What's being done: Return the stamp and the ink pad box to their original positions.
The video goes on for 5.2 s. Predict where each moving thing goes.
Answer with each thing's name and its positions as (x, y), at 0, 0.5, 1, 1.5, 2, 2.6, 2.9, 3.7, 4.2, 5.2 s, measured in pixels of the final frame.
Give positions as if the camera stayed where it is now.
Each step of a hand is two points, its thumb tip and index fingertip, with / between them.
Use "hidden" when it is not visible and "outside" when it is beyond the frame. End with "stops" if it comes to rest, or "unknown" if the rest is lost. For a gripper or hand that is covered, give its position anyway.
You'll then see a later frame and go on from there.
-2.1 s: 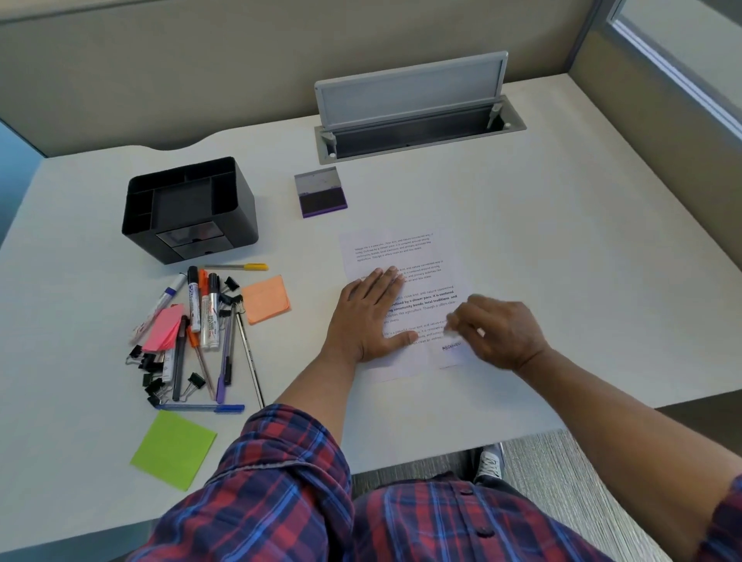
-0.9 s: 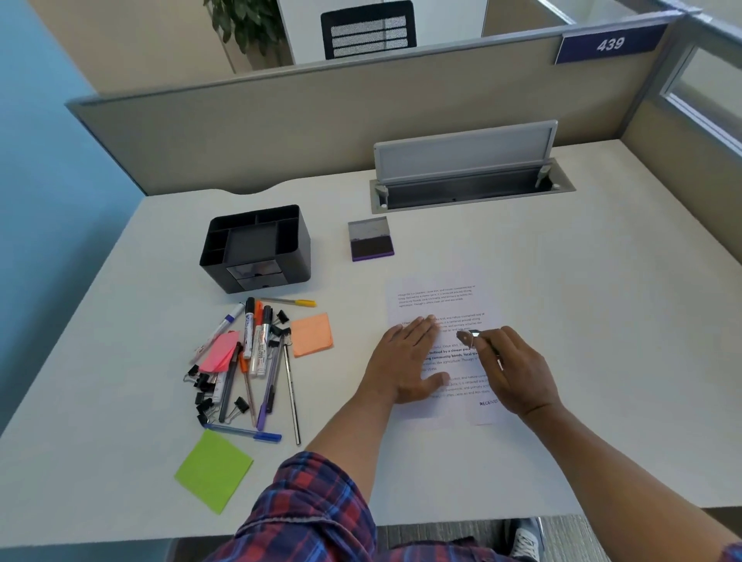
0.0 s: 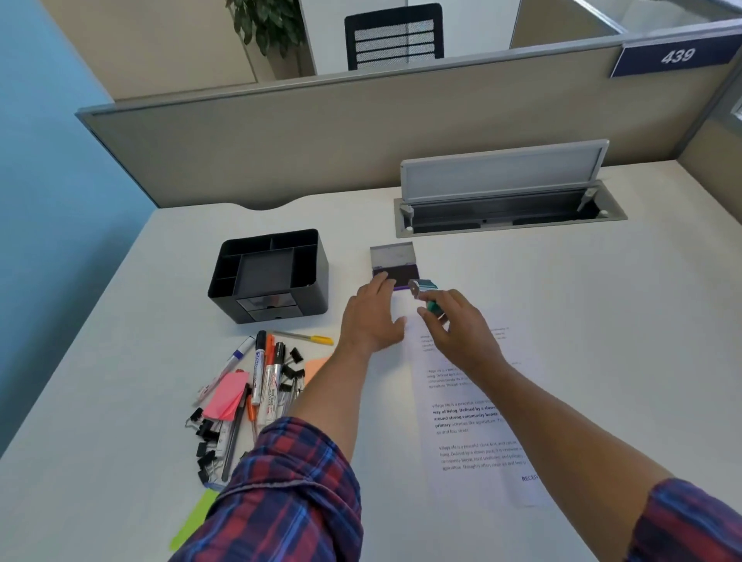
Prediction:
teal and silver stamp: (425, 292) (420, 276) (437, 265) (433, 262) (411, 274) (402, 272) stops
ink pad box: (395, 264) (397, 267) (400, 266) (403, 271) (395, 279) stops
left hand: (406, 317)/(391, 279) (394, 299)/(382, 237) (392, 294)/(386, 238) (400, 293)/(389, 251) (394, 294)/(379, 268) (398, 290)/(381, 270) (397, 291)/(380, 271) (392, 289)/(379, 268) (390, 290)/(378, 266) (388, 289)/(373, 262)
right hand: (423, 313)/(422, 298) (415, 292)/(415, 278) (430, 282)/(432, 265) (431, 284)/(431, 268) (419, 292)/(416, 279) (401, 288)/(400, 276) (402, 291)/(404, 280) (400, 291)/(407, 280) (408, 294)/(413, 281) (412, 300)/(414, 282)

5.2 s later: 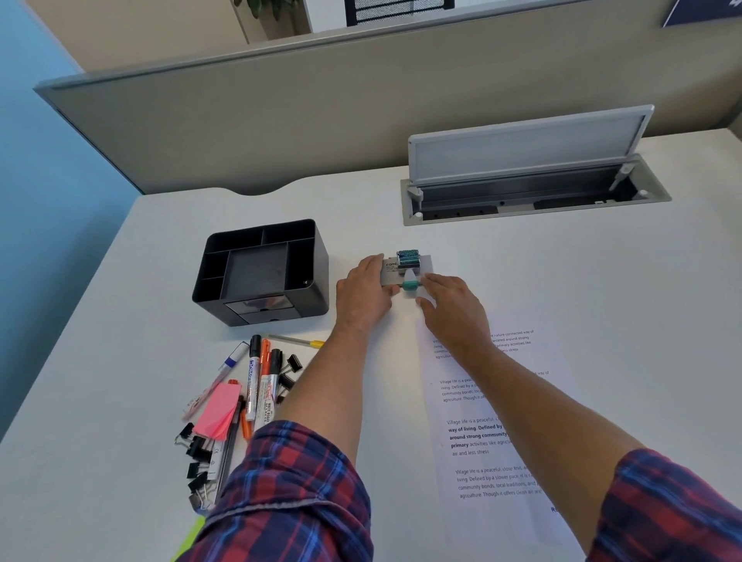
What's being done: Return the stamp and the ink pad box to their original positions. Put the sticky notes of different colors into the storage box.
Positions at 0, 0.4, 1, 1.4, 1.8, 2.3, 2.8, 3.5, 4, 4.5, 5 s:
green sticky note pad: (190, 538) (190, 538) (190, 538) (190, 538) (190, 538) (190, 538) (190, 538) (190, 538) (190, 538) (240, 543) (262, 519)
left hand: (396, 286)/(378, 254) (394, 288)/(373, 258) (398, 315)/(378, 285) (378, 366)/(362, 331) (317, 429)/(313, 401) (277, 462)/(260, 454) (299, 446)/(277, 446) (233, 533)/(212, 449) (258, 542)/(212, 454) (259, 536)/(227, 438) (286, 513)/(210, 452)
right hand: (423, 299)/(425, 278) (423, 302)/(431, 277) (428, 310)/(441, 279) (395, 354)/(401, 323) (354, 419)/(347, 396) (329, 449)/(317, 434) (317, 448)/(298, 441) (323, 409)/(333, 359) (322, 412)/(334, 360) (324, 412)/(333, 362) (323, 411)/(342, 355)

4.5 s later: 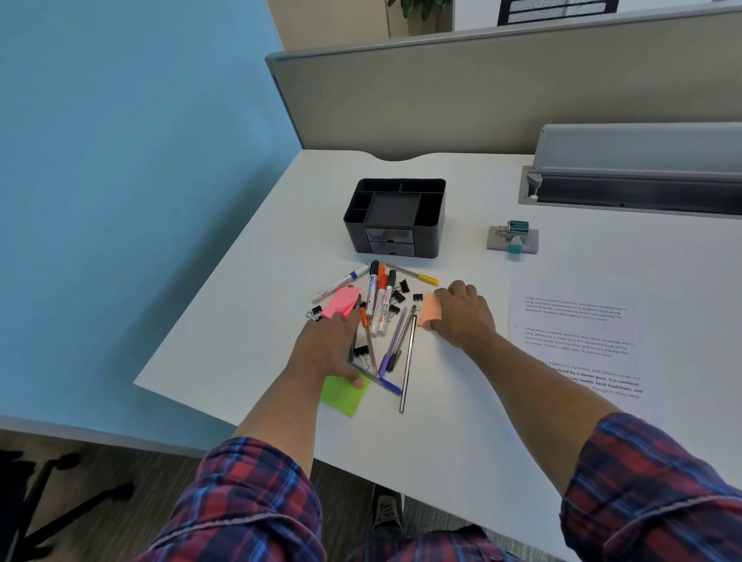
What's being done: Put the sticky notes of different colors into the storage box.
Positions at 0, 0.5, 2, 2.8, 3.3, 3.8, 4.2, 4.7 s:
green sticky note pad: (344, 393) (362, 383) (395, 371) (392, 320) (398, 297) (414, 288) (425, 293) (429, 296)
orange sticky note pad: (431, 311) (433, 307) (420, 313) (424, 304) (420, 300) (441, 284) (452, 286) (455, 292)
pink sticky note pad: (341, 302) (341, 302) (341, 302) (341, 302) (341, 302) (341, 302) (353, 294) (348, 288)
left hand: (363, 387)/(351, 318) (386, 376)/(337, 326) (385, 385)/(374, 373) (372, 321)/(371, 322) (389, 291)/(380, 279) (400, 275)/(400, 281) (374, 305)/(348, 283) (343, 290)/(340, 283)
right hand: (423, 324)/(437, 292) (422, 324)/(445, 288) (417, 301)/(418, 298) (422, 297)/(423, 287) (422, 274)/(415, 285) (419, 291)/(422, 279) (435, 295)/(442, 282) (439, 296)/(446, 283)

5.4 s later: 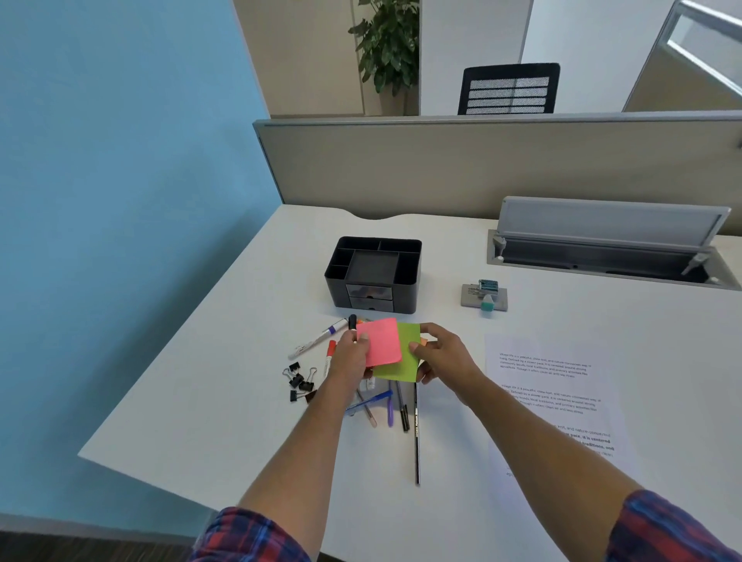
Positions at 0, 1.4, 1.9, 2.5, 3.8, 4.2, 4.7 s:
green sticky note pad: (402, 353) (363, 326) (372, 292) (402, 225) (392, 235) stops
pink sticky note pad: (379, 342) (344, 319) (362, 294) (358, 265) (351, 270) stops
left hand: (363, 336)/(365, 333) (342, 294)/(371, 306) (342, 268)/(367, 282) (360, 266)/(360, 253) (351, 264)/(354, 258) stops
right hand: (411, 345)/(412, 332) (414, 290)/(415, 272) (377, 300)/(371, 288) (421, 223)/(415, 215) (407, 223)/(402, 221) stops

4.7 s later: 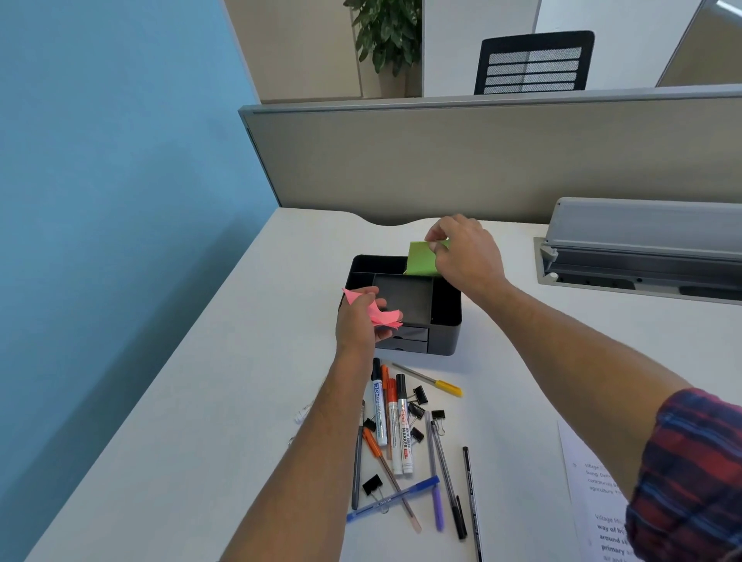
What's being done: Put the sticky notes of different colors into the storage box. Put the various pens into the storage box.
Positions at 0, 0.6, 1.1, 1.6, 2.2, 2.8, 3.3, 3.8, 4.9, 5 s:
green sticky note pad: (422, 260) (434, 274) stops
orange sticky note pad: hidden (425, 256) (420, 258) (430, 270) (439, 271) hidden hidden hidden (440, 274) (440, 274)
pink sticky note pad: (377, 312) (378, 312) (382, 280) (405, 243) (438, 244) (435, 257) (441, 265) hidden (449, 275) (449, 275)
left hand: (375, 298)/(377, 291) (376, 293)/(376, 290) (376, 265)/(383, 261) (398, 242)/(411, 234) (426, 236)/(429, 236) (409, 256)/(419, 241) (423, 264)/(429, 257) (428, 267)/(440, 263) (400, 330)/(394, 352) (401, 358)/(396, 381)
right hand: (441, 244)/(434, 241) (446, 271)/(433, 239) (441, 250)/(435, 251) (464, 273)/(442, 267) (466, 283)/(444, 266) (473, 288)/(450, 267) (468, 294)/(447, 248) (466, 300)/(453, 248) (452, 362)/(452, 362) (457, 380)/(446, 364)

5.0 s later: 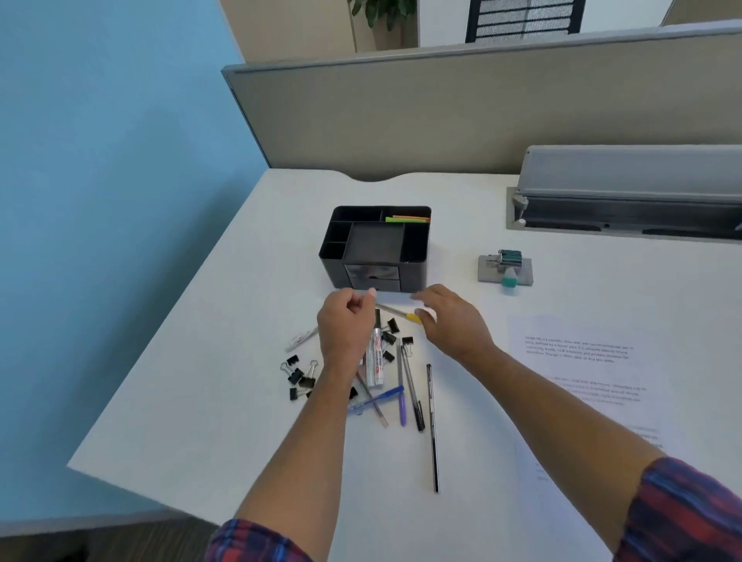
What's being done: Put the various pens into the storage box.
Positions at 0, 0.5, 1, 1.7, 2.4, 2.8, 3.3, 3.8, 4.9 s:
yellow-capped pen: (400, 312) (419, 321) (440, 338) (418, 338) (374, 344) (395, 357) (362, 337) hidden (308, 338)
black-capped clear pen: (413, 389) (411, 384) (438, 371) (411, 322) (365, 346) (391, 358) (357, 338) hidden (310, 331)
purple pen: (401, 387) hidden hidden hidden (408, 396) (410, 390) (400, 336) (365, 353) (326, 335)
left hand: (370, 289)/(367, 309) (425, 393)/(405, 397) (421, 402)/(420, 402) (420, 352)/(433, 347) (370, 363)/(381, 363) (393, 383)/(398, 395) (358, 351)/(378, 362) (386, 363)/(386, 366) (322, 339)/(330, 340)
right hand: (421, 309)/(413, 297) (456, 346)/(443, 340) (474, 362)/(462, 359) (436, 360)/(428, 341) (420, 396)/(403, 385) (433, 383)/(411, 374) (424, 347)/(411, 331) (383, 357)/(378, 356) (402, 397)/(389, 381)

